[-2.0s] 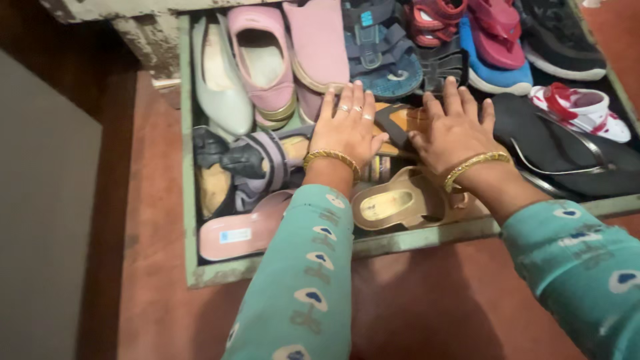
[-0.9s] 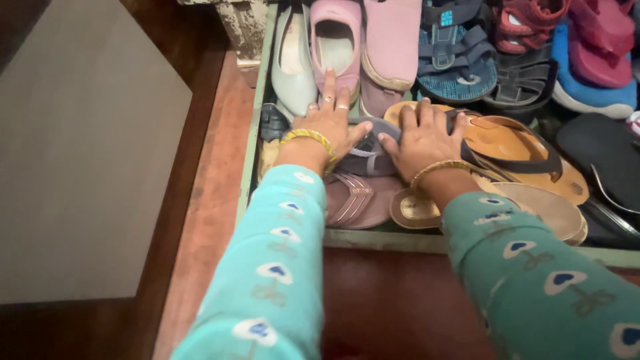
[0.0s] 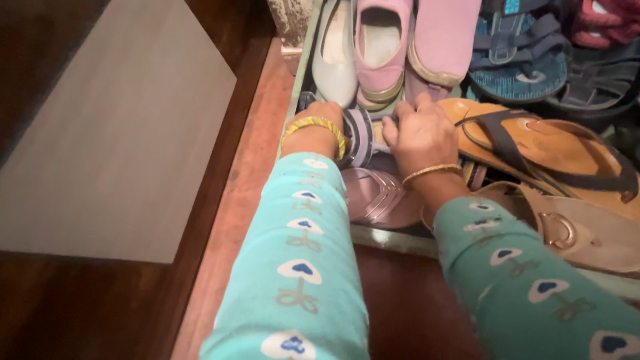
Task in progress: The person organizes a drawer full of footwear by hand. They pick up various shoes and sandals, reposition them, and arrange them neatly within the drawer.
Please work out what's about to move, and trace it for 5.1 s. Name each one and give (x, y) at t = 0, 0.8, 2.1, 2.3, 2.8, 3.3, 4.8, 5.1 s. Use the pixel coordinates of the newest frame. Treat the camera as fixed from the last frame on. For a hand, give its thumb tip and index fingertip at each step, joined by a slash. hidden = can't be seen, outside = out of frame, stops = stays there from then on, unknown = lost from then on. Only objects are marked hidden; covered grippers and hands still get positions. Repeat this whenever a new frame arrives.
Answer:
purple strappy sandal: (370, 135) (366, 142) (378, 139) (386, 146) (395, 137) (396, 138) (405, 133) (405, 132)
left hand: (343, 142)/(333, 122) (325, 134)/(327, 120) (348, 137)/(322, 103) (342, 139)/(324, 95) (386, 178)/(384, 116) (380, 171)/(384, 116) (425, 177)/(420, 114) (424, 176)/(417, 116)
right hand: (384, 123)/(397, 119) (387, 126)/(416, 112) (405, 142)/(416, 125) (434, 132)/(442, 116) (449, 150)/(452, 147) (446, 154)/(454, 158) (442, 177)/(463, 121) (435, 175)/(460, 115)

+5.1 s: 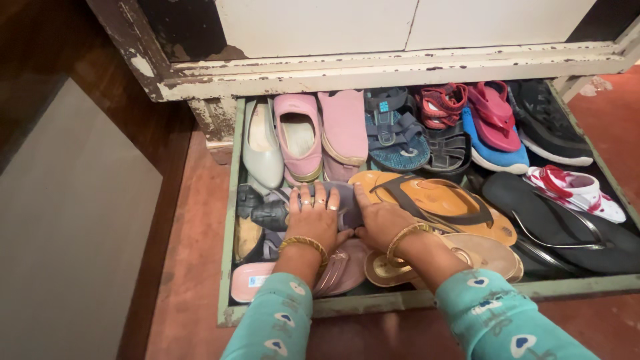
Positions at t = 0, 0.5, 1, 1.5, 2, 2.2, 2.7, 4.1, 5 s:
purple strappy sandal: (325, 203) (318, 201) (304, 203) (301, 203) (300, 208) (300, 208) (300, 208) (326, 204) (331, 206)
orange flip-flop with dark straps: (435, 204) (435, 204) (435, 204) (435, 204) (435, 204) (435, 204) (435, 204) (435, 204) (448, 209)
left hand: (349, 234)/(331, 187) (349, 229)/(333, 185) (346, 176)/(327, 155) (355, 163)/(318, 160) (355, 157)/(327, 167) (351, 158)/(330, 168) (350, 157)/(327, 171) (334, 241)/(315, 187) (332, 228)/(329, 186)
right hand: (357, 231)/(363, 181) (356, 222)/(355, 179) (349, 208)/(351, 178) (345, 214)/(348, 184) (405, 177)/(407, 143) (401, 176)/(403, 145) (401, 176)/(397, 162) (347, 214)/(350, 189) (364, 212)/(360, 198)

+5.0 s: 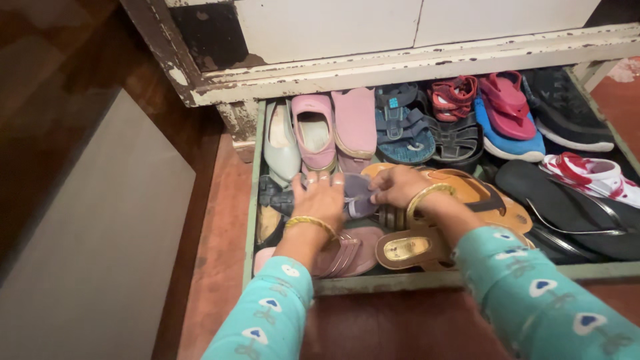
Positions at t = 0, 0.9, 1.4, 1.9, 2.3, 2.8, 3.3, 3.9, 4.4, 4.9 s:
purple strappy sandal: (342, 195) (329, 201) stops
orange flip-flop with dark straps: (452, 196) (444, 189) (428, 189) (434, 191) (434, 193) (435, 194) (430, 195) (435, 198) (441, 198) (443, 196)
left hand: (342, 214)/(338, 176) (410, 220)/(403, 192) (438, 216)/(430, 196) (444, 232)/(433, 201) (439, 229)/(435, 204) (445, 233)/(439, 202) (404, 275)/(403, 226) (426, 269)/(414, 222) (408, 253)/(408, 191) (403, 273)/(410, 226)
right hand: (372, 200)/(369, 188) (405, 201)/(405, 199) (428, 203)/(433, 204) (445, 215)/(446, 210) (462, 219)/(459, 213) (490, 238)/(490, 234) (485, 231)/(498, 222) (475, 215)/(469, 204) (494, 231)/(503, 186) (443, 223)/(436, 197)

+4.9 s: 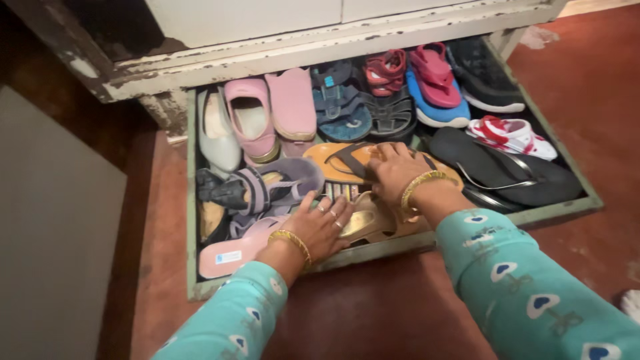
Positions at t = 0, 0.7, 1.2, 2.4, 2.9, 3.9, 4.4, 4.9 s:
left hand: (349, 245)/(351, 199) (363, 229)/(358, 194) (370, 211)/(366, 172) (272, 188)/(280, 162) (244, 199)/(256, 168) (259, 197)/(257, 182) (284, 228)/(286, 210) (299, 228)/(293, 207)
right hand: (381, 192)/(374, 168) (409, 199)/(401, 182) (412, 202)/(401, 184) (346, 188)/(342, 180) (348, 180)/(346, 179) (311, 188)/(303, 183) (309, 241)/(301, 207) (310, 252)/(322, 207)

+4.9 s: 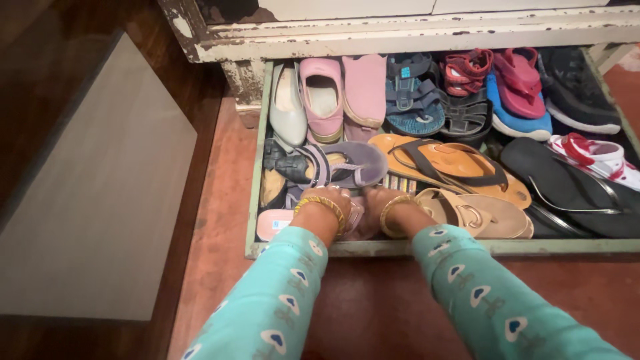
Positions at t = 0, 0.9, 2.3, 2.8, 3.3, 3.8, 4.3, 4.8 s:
left hand: (346, 215)/(342, 194) (351, 216)/(347, 210) (335, 191)/(325, 149) (306, 192)/(313, 141) (309, 195)/(313, 147) (331, 188)/(326, 151) (347, 181)/(327, 157) (346, 183)/(329, 156)
right hand: (355, 241)/(372, 199) (360, 236)/(380, 214) (359, 207)/(364, 179) (374, 169)/(389, 164) (378, 164)/(386, 173) (359, 173)/(374, 168) (366, 178)/(385, 176) (367, 183)/(374, 174)

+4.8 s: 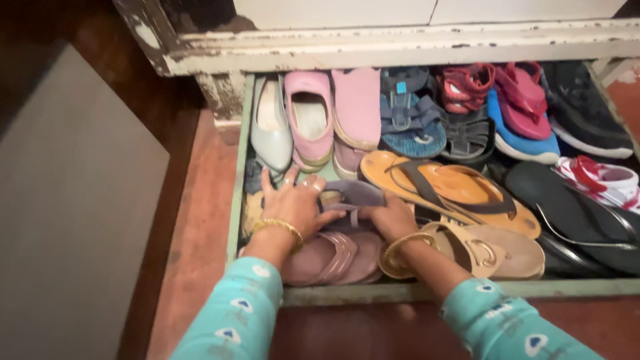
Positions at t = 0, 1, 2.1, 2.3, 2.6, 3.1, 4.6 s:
purple strappy sandal: (335, 202) (325, 206) (320, 204) (322, 205) (322, 204) (321, 203) (328, 208)
small black shoe with tan insole: (253, 200) hidden (272, 178) (271, 182) (273, 184) hidden (335, 167)
left hand: (341, 215)/(322, 183) (272, 166)/(268, 145) (255, 177)/(266, 158) (252, 177)/(265, 157) (256, 182)/(271, 162) (266, 185)/(264, 176) (318, 179)/(319, 161)
right hand: (364, 211)/(371, 199) (366, 211)/(380, 201) (353, 220)/(330, 190) (360, 219)/(334, 193) (358, 218)/(335, 195) (360, 216)/(336, 195) (363, 229)/(336, 200)

